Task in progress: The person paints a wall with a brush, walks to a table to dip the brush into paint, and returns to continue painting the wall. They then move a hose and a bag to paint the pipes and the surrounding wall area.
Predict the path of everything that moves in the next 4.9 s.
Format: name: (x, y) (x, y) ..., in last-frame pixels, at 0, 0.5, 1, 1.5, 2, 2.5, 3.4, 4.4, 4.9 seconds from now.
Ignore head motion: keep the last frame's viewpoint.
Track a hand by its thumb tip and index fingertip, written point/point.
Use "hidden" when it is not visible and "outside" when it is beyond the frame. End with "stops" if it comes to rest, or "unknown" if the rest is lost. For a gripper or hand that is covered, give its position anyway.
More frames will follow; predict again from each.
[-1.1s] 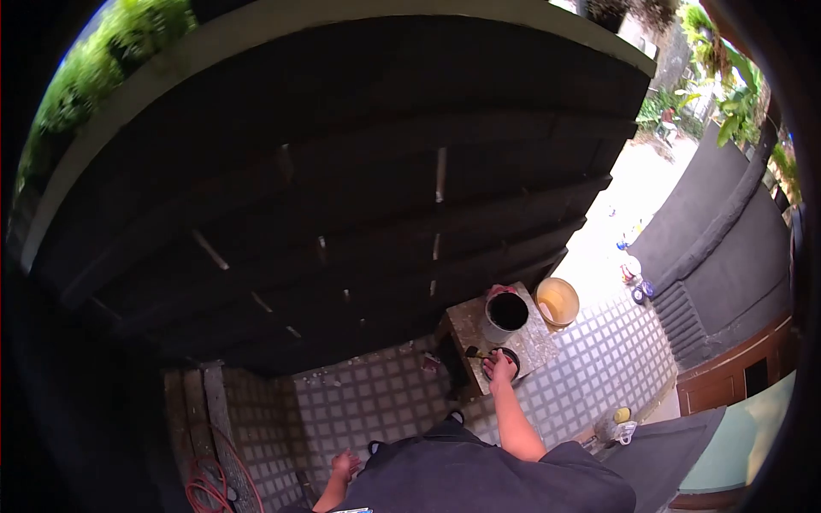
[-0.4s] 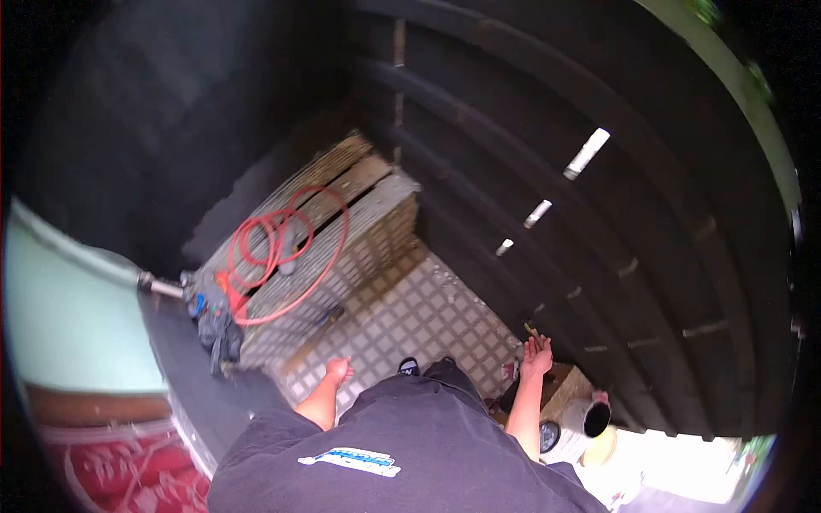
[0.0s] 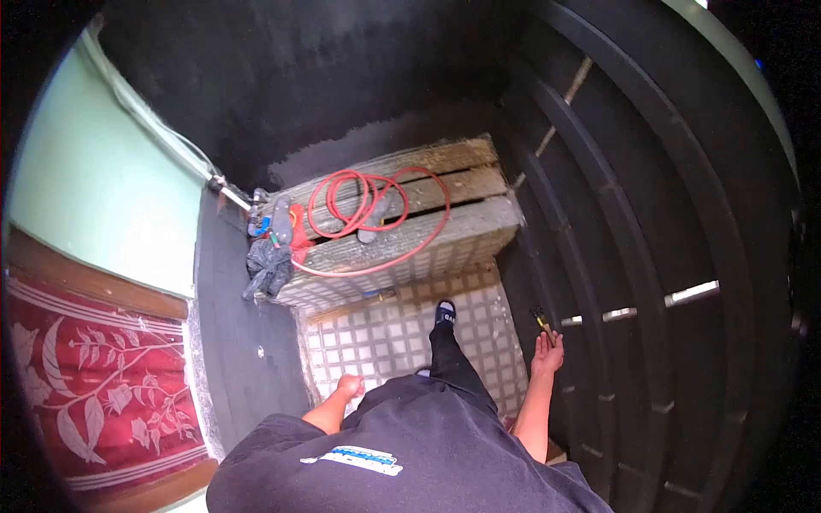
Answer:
paintbrush with yellow and red handle: (544, 323) (506, 228) (485, 222) (477, 228) (464, 214) (458, 205) (398, 206) (297, 166) (274, 175)
coiled red hose: (372, 212) (372, 212) (365, 208) (363, 213) (359, 250) (347, 306) (318, 356) (321, 340) (321, 340)
grey flip-flop sandal: (375, 218) (375, 218) (375, 218) (384, 222) (383, 271) (370, 336) (344, 379) (337, 371) (337, 371)
left hand: (363, 375)/(362, 380) (376, 300)/(375, 310) (382, 207)/(354, 191) (377, 217)/(361, 201) (371, 257)/(353, 240) (354, 319)/(339, 299) (334, 354)/(316, 354) (344, 314)/(343, 319) (345, 325)/(343, 328)
right hand: (562, 334)/(555, 331) (524, 227)/(518, 229) (501, 218)/(497, 221) (493, 224)/(490, 228) (481, 208)/(477, 211) (474, 198)/(470, 202) (412, 194)/(410, 199) (302, 168)/(302, 167) (284, 186)/(278, 184)

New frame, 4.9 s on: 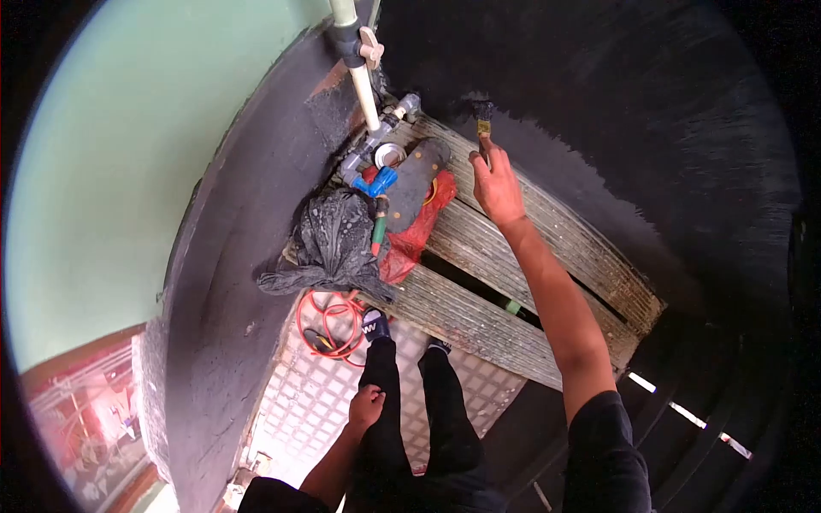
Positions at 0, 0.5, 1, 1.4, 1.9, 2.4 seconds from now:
paintbrush with yellow and red handle: (484, 131) (476, 124) (457, 134) (458, 123) (450, 132) (453, 109)
right hand: (481, 170)/(476, 155) (472, 146)/(472, 138) (453, 157)/(449, 152) (455, 138)/(453, 130) (447, 156)/(442, 148) (453, 138)/(448, 131)

